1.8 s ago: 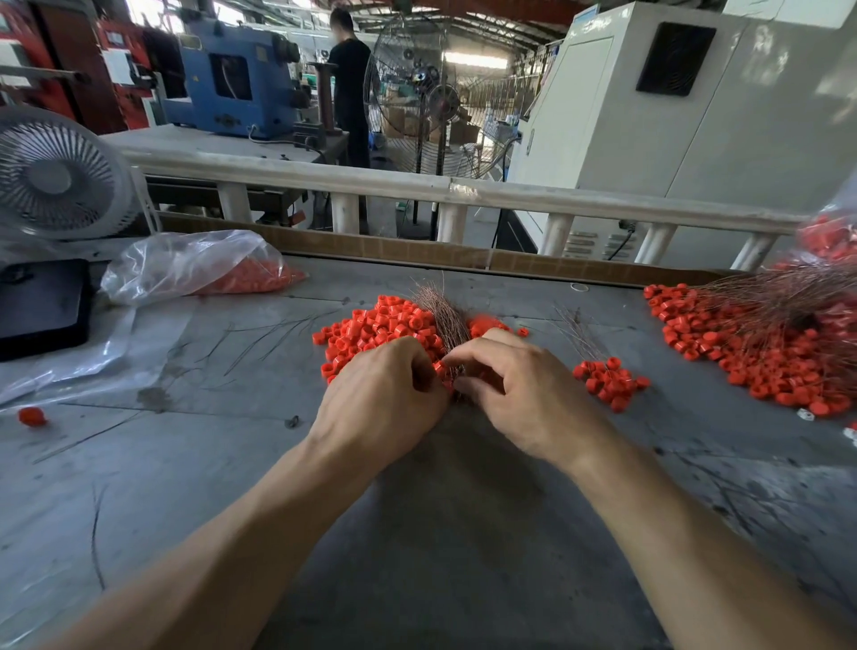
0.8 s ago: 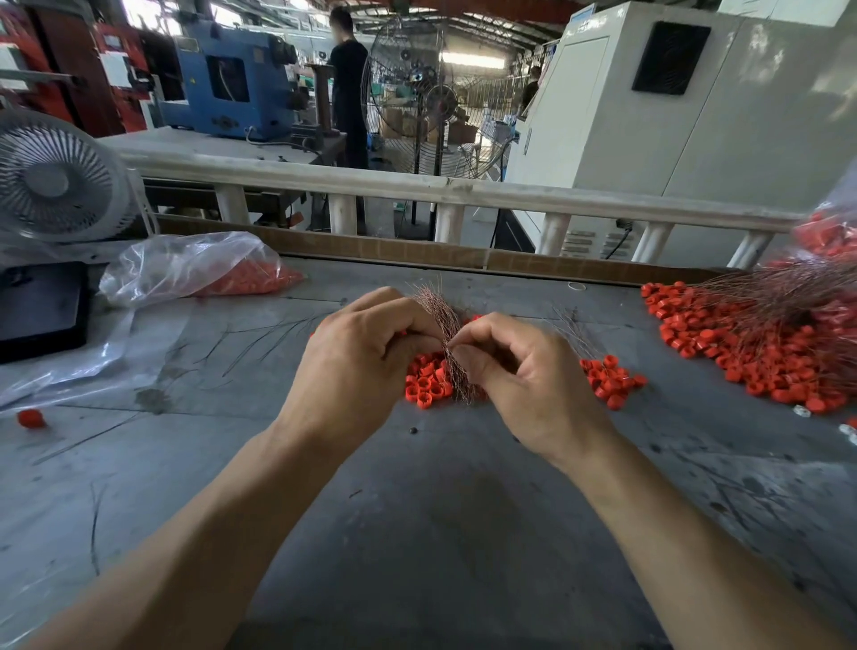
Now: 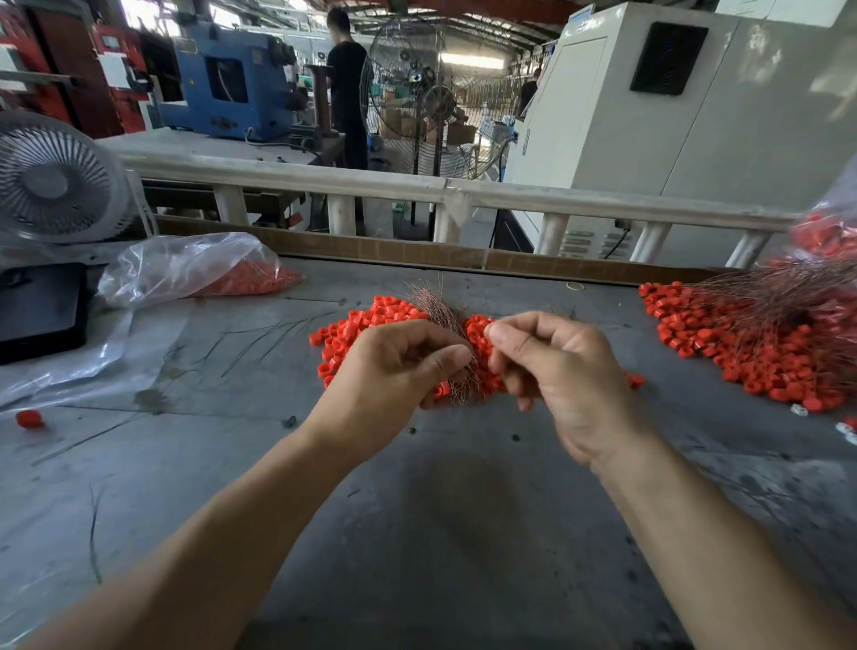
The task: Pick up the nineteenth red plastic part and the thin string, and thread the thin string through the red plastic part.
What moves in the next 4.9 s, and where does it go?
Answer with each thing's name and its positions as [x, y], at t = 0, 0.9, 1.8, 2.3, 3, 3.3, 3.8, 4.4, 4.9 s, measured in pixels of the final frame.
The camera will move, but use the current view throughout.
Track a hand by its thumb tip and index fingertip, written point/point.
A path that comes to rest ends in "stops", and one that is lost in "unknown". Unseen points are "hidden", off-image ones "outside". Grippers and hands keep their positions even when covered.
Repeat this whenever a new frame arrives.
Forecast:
thin copper-colored string: [479, 340] [439, 337] [490, 341] [465, 341] stops
left hand: [464, 353]/[468, 355] [409, 322]/[401, 341] [412, 360]/[412, 344] [443, 357]/[451, 330] [457, 359]/[476, 327] [452, 356]/[472, 325] [444, 344]/[464, 328] [442, 347]/[460, 328] [441, 343]/[452, 329]
right hand: [493, 331]/[492, 341] [472, 347]/[472, 366] [499, 340]/[498, 353] [470, 342]/[468, 350] [474, 337]/[472, 343] [469, 343]/[471, 352] [473, 344]/[474, 355] [477, 342]/[472, 352] [484, 348]/[463, 344]

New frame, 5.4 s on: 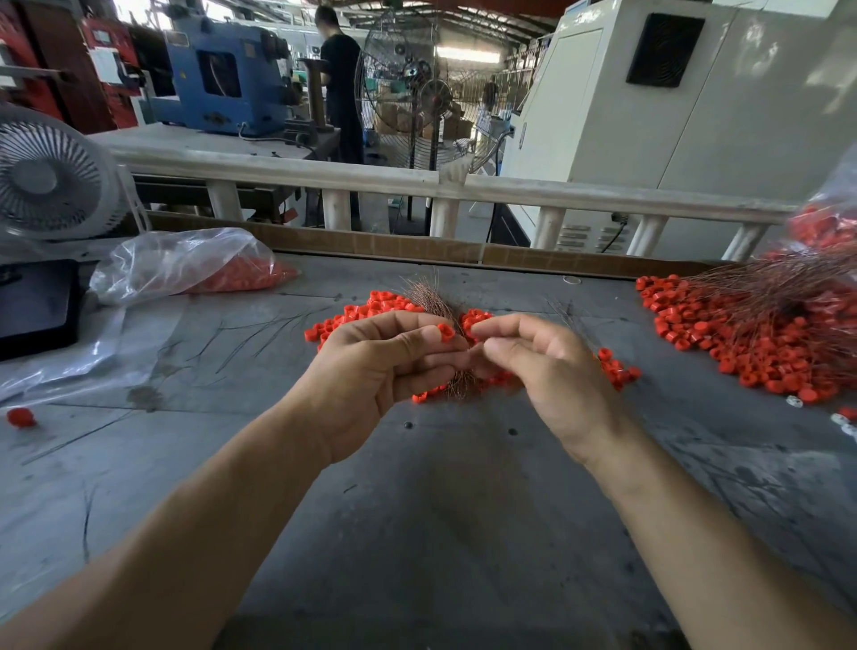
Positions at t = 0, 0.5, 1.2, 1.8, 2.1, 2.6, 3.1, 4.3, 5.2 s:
small red plastic insert: hidden hidden [492, 345] [474, 350] [468, 353] [461, 338] [460, 335] [456, 340] [450, 336]
left hand: [437, 336]/[447, 329] [439, 344]/[446, 338] [440, 343]/[447, 337] [444, 347]/[450, 341] [444, 346]/[450, 340] [450, 344]/[456, 336] [449, 344]/[451, 334] [443, 342]/[459, 349] [433, 326]/[456, 337]
right hand: [487, 341]/[472, 335] [514, 370]/[526, 380] [490, 352]/[494, 341] [468, 364]/[475, 349] [469, 365]/[472, 352] [464, 345]/[464, 336] [465, 343]/[457, 332] [457, 350]/[458, 341] [443, 348]/[447, 328]

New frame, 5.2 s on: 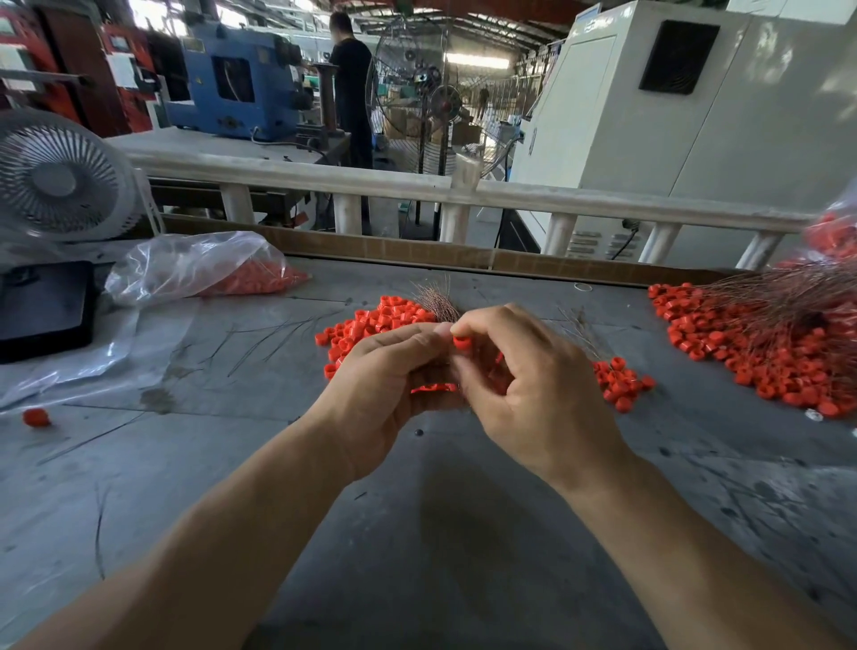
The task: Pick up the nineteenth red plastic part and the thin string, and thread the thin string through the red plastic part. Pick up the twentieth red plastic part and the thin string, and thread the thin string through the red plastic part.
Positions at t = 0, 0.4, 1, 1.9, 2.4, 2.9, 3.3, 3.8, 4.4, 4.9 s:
red plastic cap: [462, 343] [466, 344] [474, 358] hidden hidden hidden hidden hidden hidden hidden
small red plastic insert: [462, 343] [466, 344] [474, 358] hidden hidden hidden hidden hidden hidden hidden
left hand: [445, 333]/[468, 344] [445, 334]/[452, 336] [407, 320]/[416, 324] [412, 342]/[428, 341] [418, 344]/[435, 346] [422, 349]/[438, 351] [405, 352]/[421, 355] [419, 376]/[427, 365] [429, 404]/[430, 390] [415, 369]/[419, 375]
right hand: [456, 355]/[460, 335] [459, 356]/[457, 326] [468, 370]/[459, 347] [612, 373]/[613, 376] [563, 368]/[547, 357] [559, 347]/[532, 323] [551, 342]/[516, 317] [472, 394]/[457, 374] [461, 389]/[451, 388] [460, 398]/[444, 383]

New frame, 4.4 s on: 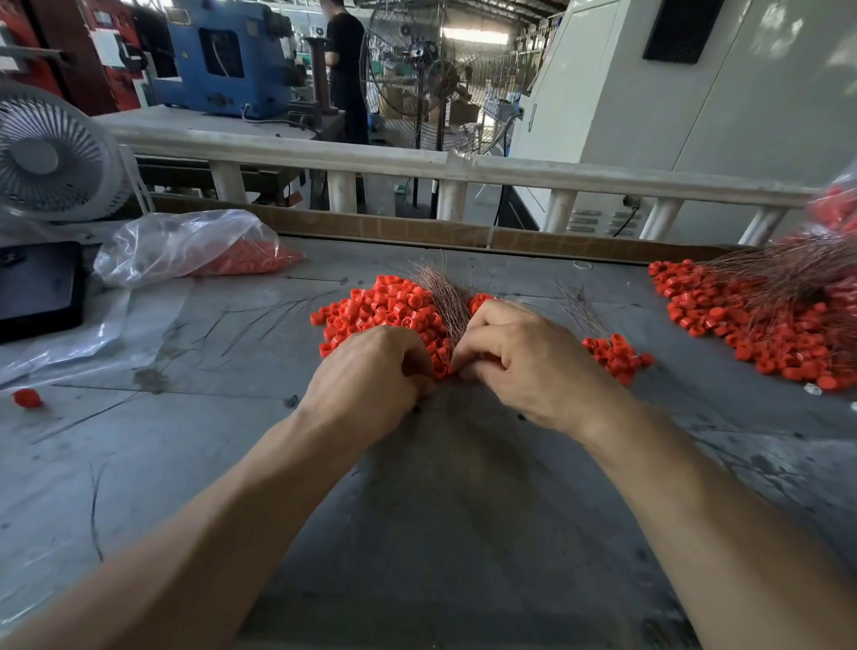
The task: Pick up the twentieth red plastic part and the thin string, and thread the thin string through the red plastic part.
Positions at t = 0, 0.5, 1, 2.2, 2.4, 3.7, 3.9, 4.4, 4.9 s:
red plastic cap: hidden hidden hidden [439, 316] [443, 308] [436, 297] [448, 306] [456, 310] [455, 308]
thin copper-colored string: hidden hidden [440, 338] [467, 307] [467, 311] [461, 303] [460, 308] [465, 313] [467, 311]
left hand: [427, 382]/[428, 367] [412, 346]/[416, 352] [412, 332]/[422, 320] [441, 336]/[445, 309] [441, 325]/[447, 302] [440, 317]/[439, 288] [447, 327]/[452, 295] [446, 322]/[460, 295] [442, 322]/[457, 298]
right hand: [459, 365]/[448, 365] [458, 375]/[442, 360] [454, 351]/[451, 348] [488, 305]/[476, 305] [484, 309]/[471, 305] [472, 304]/[473, 314] [467, 312]/[465, 322] [467, 315]/[463, 325] [473, 311]/[467, 322]

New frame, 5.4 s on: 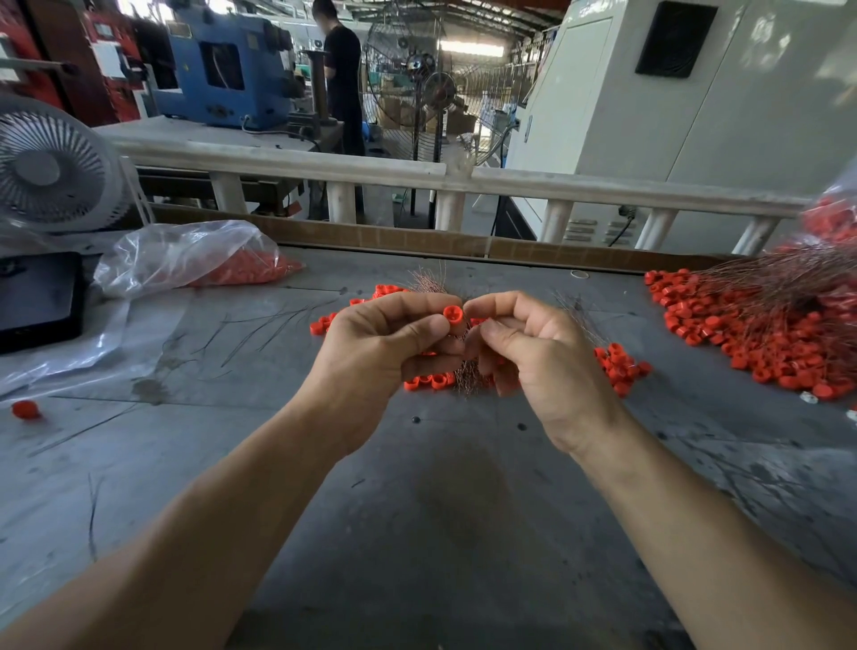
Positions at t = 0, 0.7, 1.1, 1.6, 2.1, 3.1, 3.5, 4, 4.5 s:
small red plastic insert: hidden hidden hidden [524, 331] [473, 333] [465, 323] stops
left hand: [441, 328]/[453, 310] [441, 325]/[443, 318] [440, 330]/[442, 322] [443, 329]/[445, 323] [446, 329]/[449, 322] [456, 335]/[456, 324] stops
right hand: [484, 321]/[463, 312] [557, 331]/[551, 335] [534, 349]/[536, 359] [529, 329]/[526, 337] [479, 328]/[475, 326] [475, 324]/[469, 316] [470, 328]/[463, 319] [453, 342]/[453, 318] [456, 331]/[455, 316]

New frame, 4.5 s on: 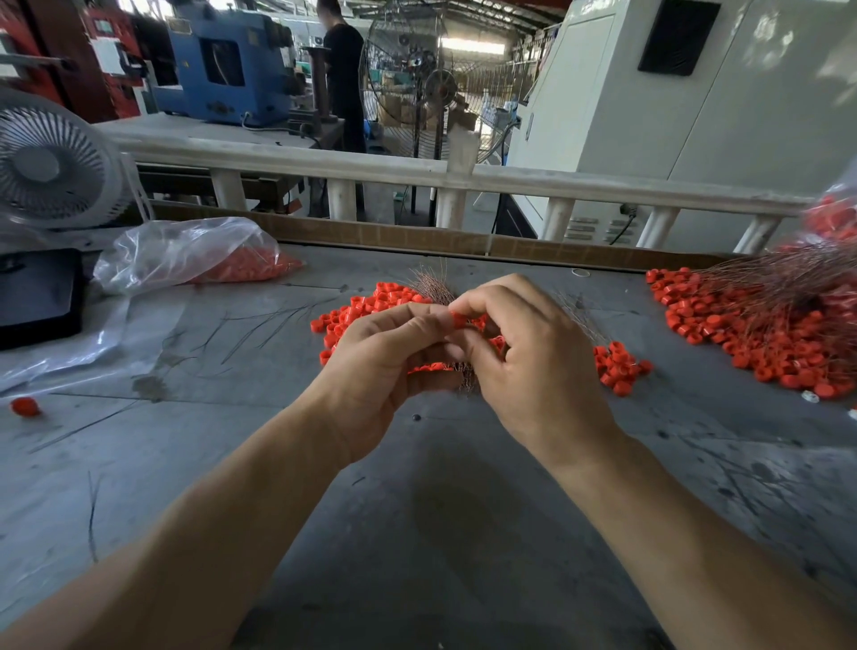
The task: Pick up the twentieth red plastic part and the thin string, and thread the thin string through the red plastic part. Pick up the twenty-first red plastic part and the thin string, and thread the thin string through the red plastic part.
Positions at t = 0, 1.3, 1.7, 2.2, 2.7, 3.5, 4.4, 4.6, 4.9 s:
red plastic cap: [458, 320] [444, 329] [453, 326] [450, 344] hidden hidden hidden hidden hidden
thin copper-colored string: hidden hidden [440, 312] [438, 330] hidden hidden hidden hidden hidden
small red plastic insert: [459, 320] [444, 329] [453, 326] [450, 344] hidden hidden hidden hidden hidden
thin copper-colored string: hidden hidden hidden hidden hidden hidden [456, 355] [460, 348] [474, 332]
left hand: [442, 318]/[456, 325] [431, 292]/[452, 313] [426, 304]/[430, 308] [426, 320]/[430, 322] [401, 325]/[413, 326] [412, 348]/[419, 346] [447, 361]/[443, 373] [449, 340]/[448, 361] [463, 374]/[476, 368]
right hand: [457, 329]/[456, 315] [434, 334]/[446, 318] [448, 333]/[449, 314] [447, 351]/[441, 340] [615, 325]/[614, 334] [560, 319]/[551, 319] [452, 367]/[451, 362] [463, 355]/[462, 354] [499, 307]/[490, 309]

